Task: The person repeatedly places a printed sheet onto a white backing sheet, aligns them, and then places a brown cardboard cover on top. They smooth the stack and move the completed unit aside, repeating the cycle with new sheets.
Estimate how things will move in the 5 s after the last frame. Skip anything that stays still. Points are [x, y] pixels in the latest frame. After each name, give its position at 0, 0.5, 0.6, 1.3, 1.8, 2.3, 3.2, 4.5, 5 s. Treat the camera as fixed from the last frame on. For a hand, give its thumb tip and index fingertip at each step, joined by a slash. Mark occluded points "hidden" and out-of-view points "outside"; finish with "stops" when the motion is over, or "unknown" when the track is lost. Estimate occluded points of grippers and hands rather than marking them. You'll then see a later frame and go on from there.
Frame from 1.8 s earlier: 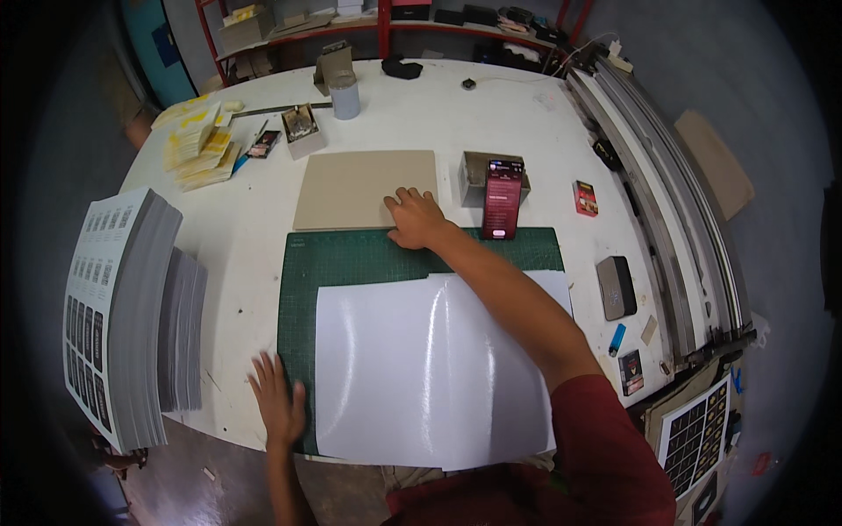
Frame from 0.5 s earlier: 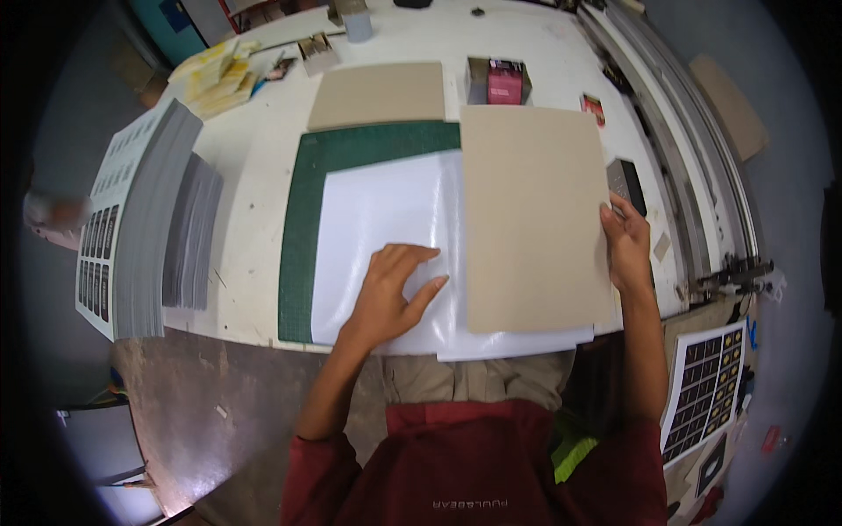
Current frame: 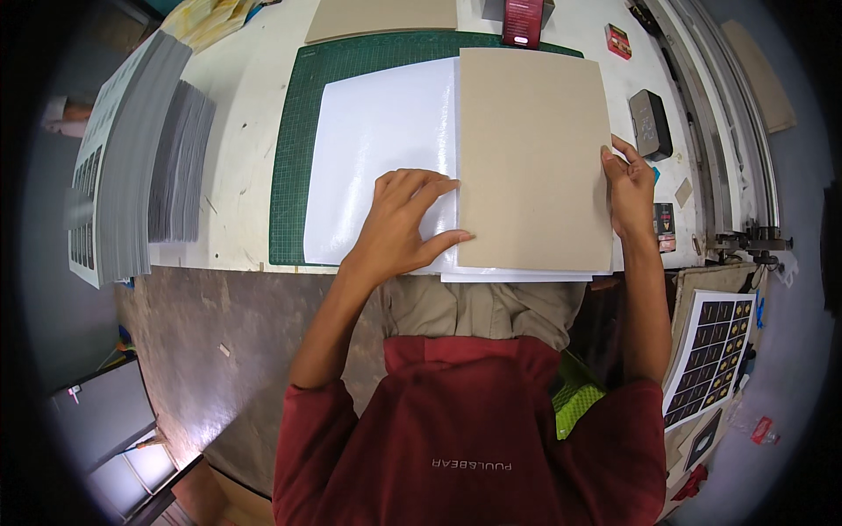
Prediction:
printed label sheet with white back: [450, 163] [450, 163] [450, 163] [450, 163] [450, 163] [452, 162] [520, 170] [515, 166] [509, 165]
left hand: [464, 237]/[454, 186] [465, 240]/[454, 187] [465, 239]/[455, 188] [466, 237]/[464, 196] [466, 237]/[462, 197] [443, 258]/[433, 205] [523, 196]/[504, 121] [466, 134]/[428, 119] [395, 136]/[359, 107]
right hand: [603, 149]/[602, 137] [604, 153]/[604, 142] [603, 155]/[604, 143] [599, 156]/[598, 145] [594, 160]/[593, 150] [538, 205]/[547, 178] [628, 239]/[636, 217] [568, 137]/[587, 122] [731, 332]/[743, 336]

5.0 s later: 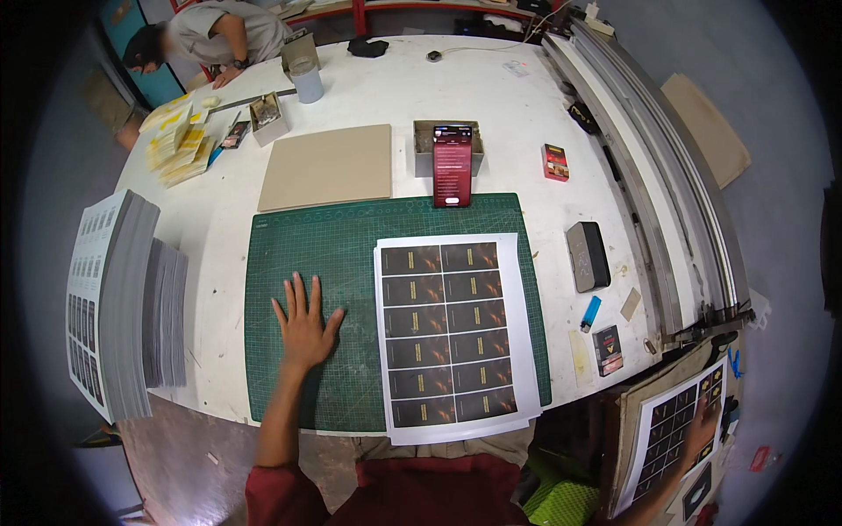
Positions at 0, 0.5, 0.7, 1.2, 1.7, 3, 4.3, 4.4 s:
printed label sheet with white back: [676, 434] [674, 439] [666, 442] [676, 448] [794, 321] [643, 204] [395, 339] [396, 339]
left hand: [344, 309]/[311, 278] [340, 319]/[318, 287] [342, 331]/[322, 295] [500, 294]/[509, 239] [660, 257]/[665, 232] [606, 208]/[595, 203] [278, 312]/[268, 284] [280, 316]/[269, 287]
right hand: [700, 404]/[714, 401] [686, 470]/[691, 482] [682, 478]/[686, 490] [705, 491]/[702, 494] unknown

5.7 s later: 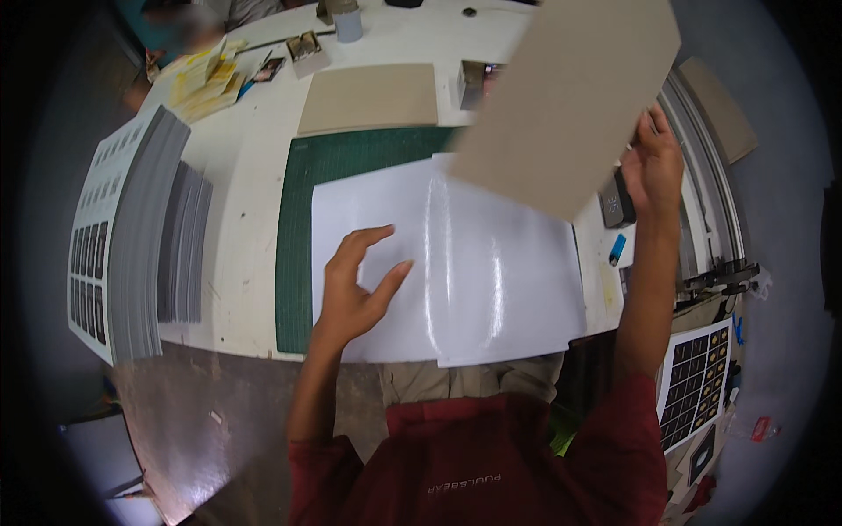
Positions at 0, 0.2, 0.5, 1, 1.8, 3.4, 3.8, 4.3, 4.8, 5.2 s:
brown cardboard sheet: [568, 99] [544, 201] [512, 250] [508, 250] [507, 251] hidden hidden hidden hidden hidden
printed label sheet with white back: [443, 263] [443, 263] [443, 263] [443, 263] [443, 263] [505, 251] stops
left hand: [398, 265]/[389, 231] [427, 293]/[419, 262] [452, 320]/[440, 279] [456, 324]/[443, 279] [457, 326]/[452, 285] [504, 285]/[490, 220] [551, 220]/[532, 165] [556, 346]/[568, 293] [525, 293]/[518, 238] [523, 303]/[518, 251]
right hand: [641, 115]/[634, 99] [614, 191]/[606, 176] [575, 221]/[569, 209] [568, 223]/[563, 211] [563, 227]/[566, 215] [539, 328]/[547, 305] [529, 337]/[538, 313] [600, 348]/[608, 334] [698, 426]/[699, 441] [716, 437]/[710, 447]

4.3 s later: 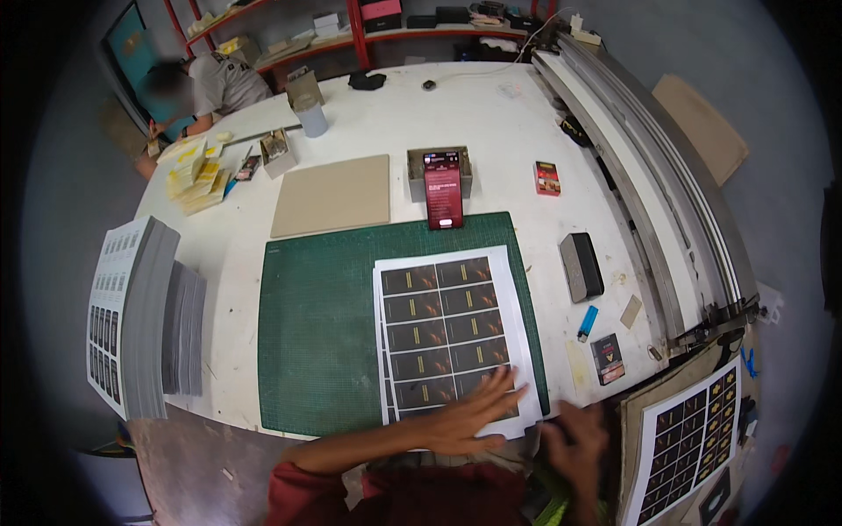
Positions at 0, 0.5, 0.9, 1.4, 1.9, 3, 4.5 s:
printed label sheet with white back: [687, 441] [697, 442] [706, 443] [798, 268] [731, 190] [477, 273] [389, 351]
left hand: [503, 436]/[519, 383] [468, 389]/[461, 334] [472, 395]/[468, 345] [572, 337]/[588, 284] [688, 233]/[672, 232] [170, 340]/[195, 251] [272, 352]/[241, 328]
right hand: [567, 429]/[577, 414] [712, 469]/[715, 483] [731, 478]/[726, 488] [817, 333]/[816, 331] [761, 219]/[757, 225] [702, 245]/[695, 197] [354, 229]/[349, 194]

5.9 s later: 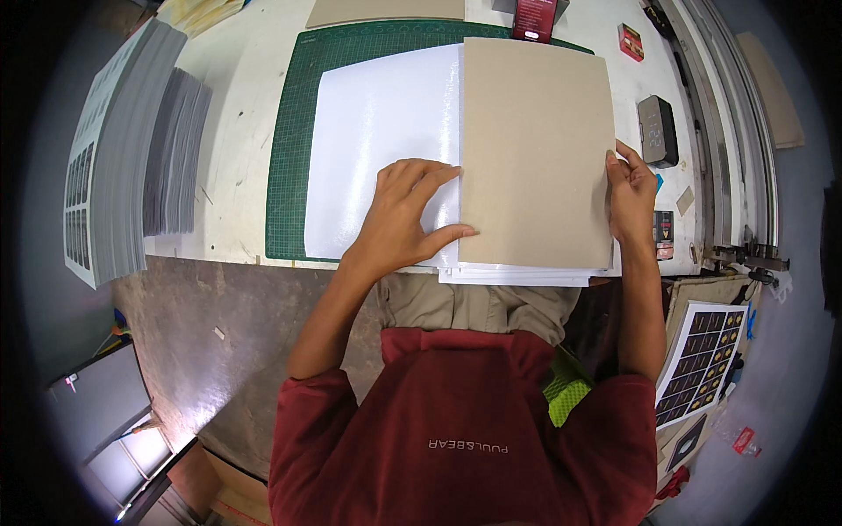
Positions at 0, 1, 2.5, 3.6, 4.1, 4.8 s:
printed label sheet with white back: [451, 153] [451, 153] [533, 166] [525, 160] stops
printed label sheet with white back: [697, 363] [697, 363] [697, 363] [697, 363] [682, 372] [677, 382]
left hand: [469, 232]/[455, 173] [470, 234]/[470, 187] [532, 167]/[521, 113] [592, 246]/[599, 193] [601, 315]/[644, 250] [678, 270]/[709, 253]
right hand: [608, 153]/[607, 141] [607, 158]/[607, 146] [650, 225]/[645, 204] [561, 277]/[562, 256] [702, 394]/[701, 404] [692, 433]/[693, 438]

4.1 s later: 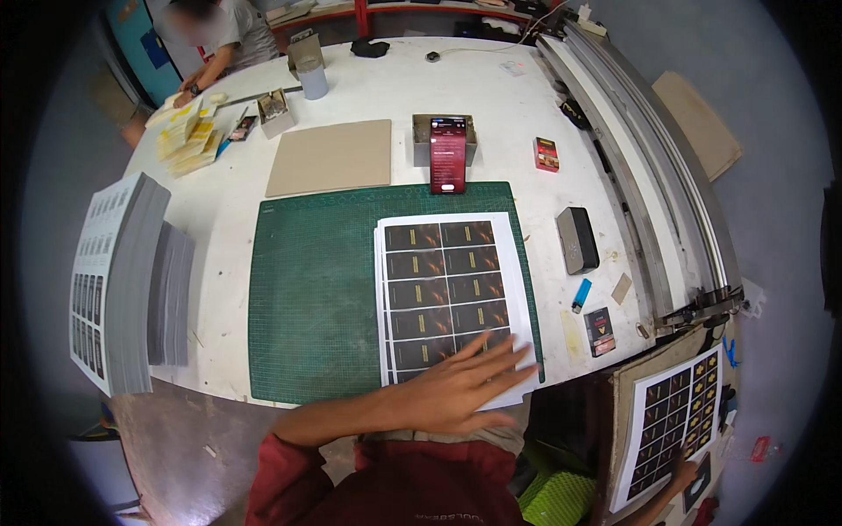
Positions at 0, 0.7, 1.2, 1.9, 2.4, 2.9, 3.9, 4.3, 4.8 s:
brown cardboard sheet: [331, 156] [331, 156] [331, 156] [331, 156] [331, 156] [331, 156] [331, 156] [327, 158] [426, 61]
printed label sheet with white back: [671, 426] [672, 434] [784, 270] [680, 205] [621, 185] [396, 143] [393, 314] stops
left hand: [508, 430]/[538, 373] [557, 388]/[587, 366] [647, 283]/[662, 256] [670, 227]/[662, 223] [585, 190]/[574, 184] [218, 296]/[174, 211] [279, 311]/[263, 293] [278, 328]/[261, 314] [277, 309]/[263, 298]
right hand: [696, 436]/[699, 444] [699, 471]/[702, 474] [806, 331]/[805, 332] [747, 242]/[747, 257] [684, 267]/[692, 244] [731, 224]/[717, 170] [380, 209]/[379, 179] [346, 195]/[344, 165] [492, 77]/[510, 64]

